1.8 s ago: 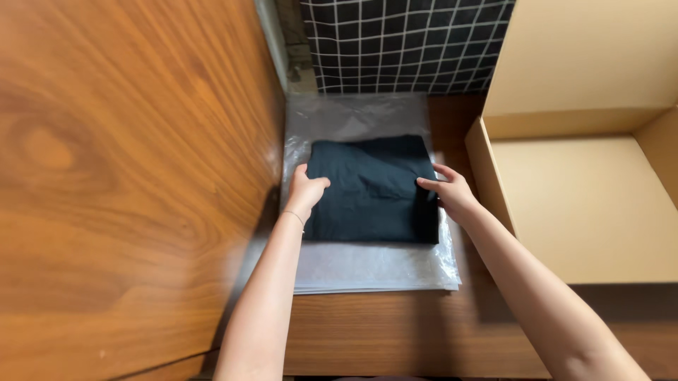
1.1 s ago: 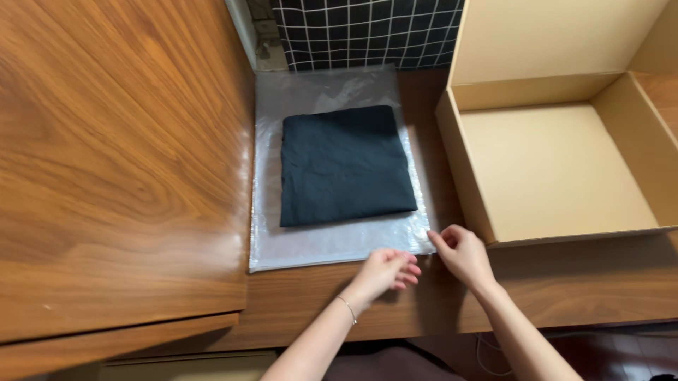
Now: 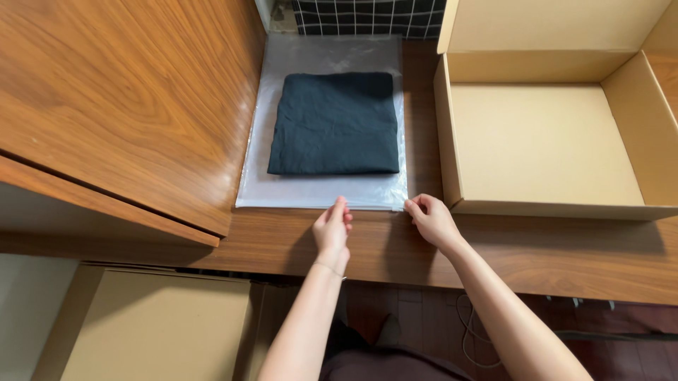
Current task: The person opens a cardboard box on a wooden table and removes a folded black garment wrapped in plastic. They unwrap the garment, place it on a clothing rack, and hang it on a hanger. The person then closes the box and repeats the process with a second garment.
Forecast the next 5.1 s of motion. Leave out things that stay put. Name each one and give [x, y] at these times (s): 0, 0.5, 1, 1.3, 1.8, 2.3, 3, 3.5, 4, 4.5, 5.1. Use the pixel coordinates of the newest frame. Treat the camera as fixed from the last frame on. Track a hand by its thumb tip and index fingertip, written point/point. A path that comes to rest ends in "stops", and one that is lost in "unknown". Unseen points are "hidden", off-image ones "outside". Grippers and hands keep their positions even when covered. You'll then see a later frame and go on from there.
black printed T-shirt: [336, 124] [336, 124] [336, 124] [336, 124] [340, 132] [412, 176] outside outside outside outside outside
left hand: [344, 198]/[346, 206] [246, 202]/[254, 209] [253, 182]/[261, 195] [284, 135]/[271, 141] [321, 103]/[316, 116] [367, 132]/[380, 134] outside outside outside outside outside
right hand: [406, 204]/[407, 214] [408, 205]/[408, 216] [403, 198]/[412, 196] [391, 152]/[410, 140] [374, 129]/[383, 115] [472, 216]/[490, 170] outside outside outside outside outside

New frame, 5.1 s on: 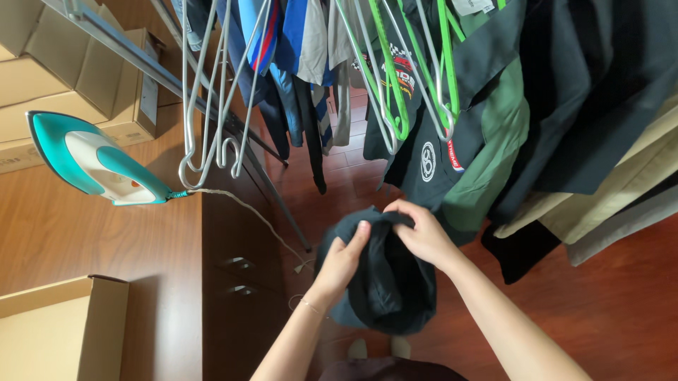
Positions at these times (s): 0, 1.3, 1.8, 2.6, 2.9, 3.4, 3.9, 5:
black printed T-shirt: [379, 273] [376, 260] [394, 240] [438, 243] [440, 243] [432, 251] [417, 226] [344, 237]
green plastic hanger: [438, 66] [438, 66] [438, 66] [438, 66] [438, 66] [438, 66] [438, 66] [459, 39]
left hand: [373, 217]/[378, 219] [402, 208]/[391, 187] [381, 234]/[367, 222] [376, 233]/[391, 222] [422, 245]/[414, 232] [358, 239]/[366, 240] [329, 191]/[342, 174] [320, 179]/[331, 178]
right hand: [394, 225]/[379, 212] [405, 211]/[391, 204] [390, 194]/[390, 192] [449, 189]/[445, 176] [436, 188]/[435, 192] [464, 176]/[466, 169] [490, 189]/[479, 165] [455, 40]/[451, 27]

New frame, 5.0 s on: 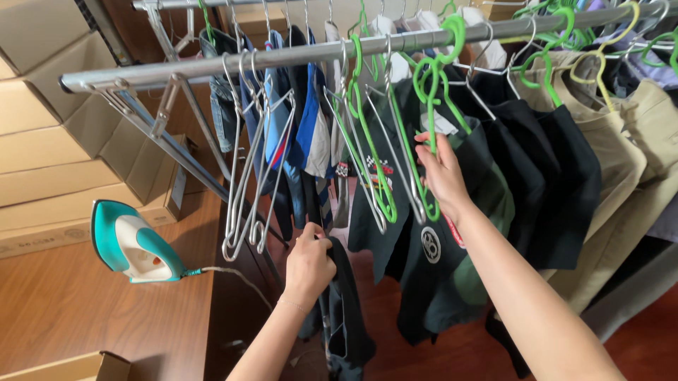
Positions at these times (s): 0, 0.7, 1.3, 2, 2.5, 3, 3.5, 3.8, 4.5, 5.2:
black printed T-shirt: [342, 307] [337, 288] [329, 280] [342, 322] [317, 321] [328, 322] [353, 332] [348, 336] [379, 336] [407, 344]
green plastic hanger: [424, 148] [435, 290] [408, 311] [414, 291] [351, 284] [345, 273] [350, 274] [368, 287] [395, 280] [418, 291]
left hand: [321, 252]/[331, 252] [313, 261]/[322, 247] [363, 283]/[378, 272] [340, 264]/[334, 267] [295, 278]/[286, 276] [291, 280]/[282, 278] [294, 283]/[290, 284] [315, 287]/[308, 286] [305, 309]/[293, 284] [359, 281]/[362, 278]
right hand: [422, 148]/[418, 139] [463, 332]/[436, 326] [414, 347]/[397, 342] [420, 308]/[392, 332] [414, 297]/[412, 296] [400, 293]/[398, 291] [431, 274]/[421, 257] [421, 292]/[413, 285] [451, 285]/[448, 279] [470, 321]/[470, 322]

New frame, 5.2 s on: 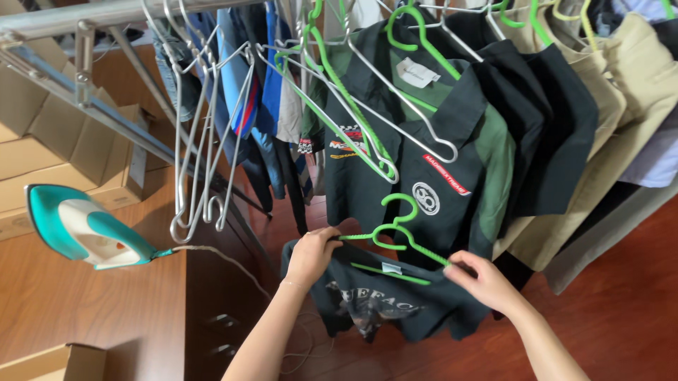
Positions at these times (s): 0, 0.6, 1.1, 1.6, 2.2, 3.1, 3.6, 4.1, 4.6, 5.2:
black printed T-shirt: [387, 296] [435, 263] [399, 182] [380, 192] [376, 177] hidden hidden hidden hidden hidden
green plastic hanger: [395, 246] [433, 166] [400, 53] [380, 52] [380, 58] hidden hidden hidden hidden hidden
cardboard box with hinged lid: [58, 365] [58, 365] [58, 365] [58, 365] [58, 365] [58, 365] [58, 365] outside outside outside
left hand: [337, 241]/[340, 239] [304, 215]/[312, 211] [257, 240]/[264, 234] [225, 237]/[227, 226] [202, 306]/[202, 291] outside outside outside outside outside
right hand: [447, 270]/[447, 271] [458, 188]/[468, 203] [421, 72]/[415, 86] [394, 80]/[395, 83] [317, 213]/[307, 213] outside outside outside outside [29, 335]/[30, 336]

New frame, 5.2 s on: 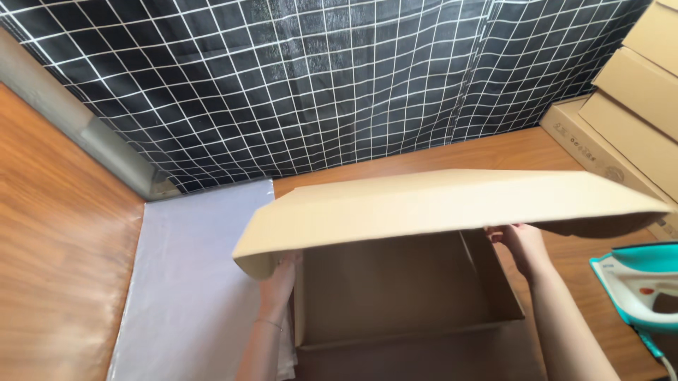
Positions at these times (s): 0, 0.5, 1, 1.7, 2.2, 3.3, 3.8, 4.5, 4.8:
cardboard box with hinged lid: [413, 243] [407, 272] [401, 278] [402, 271] [429, 245] [410, 208] [409, 218] [419, 221] [429, 261]
left hand: [288, 246]/[292, 244] [270, 293]/[292, 300] [278, 320]/[286, 331] [282, 328]/[297, 324] [298, 293]/[273, 245] [274, 209]/[255, 177] [243, 204]/[264, 182] [270, 261]/[248, 205] [274, 301]/[276, 241]
right hand: [492, 224]/[487, 221] [557, 253]/[521, 278] [530, 298]/[527, 298] [544, 307]/[499, 323] [627, 249]/[585, 222] [562, 165]/[572, 139] [603, 131]/[557, 137] [596, 208]/[585, 157] [594, 262]/[585, 222]

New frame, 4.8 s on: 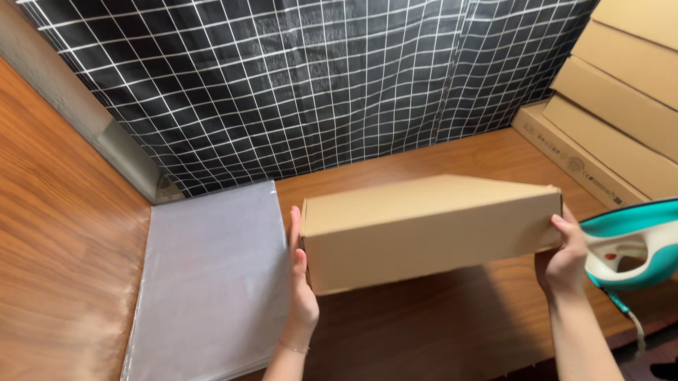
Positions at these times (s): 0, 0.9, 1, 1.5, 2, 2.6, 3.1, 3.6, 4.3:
cardboard box with hinged lid: [424, 231] [416, 262] [416, 264] [428, 296] outside outside outside outside outside
left hand: [299, 250]/[294, 210] [336, 315]/[322, 291] [334, 315]/[321, 293] [345, 365]/[326, 341] outside outside unknown
right hand: [558, 219]/[549, 189] [534, 298]/[530, 292] [534, 302]/[533, 295] [548, 329]/[538, 321] outside/[582, 371] outside outside outside outside

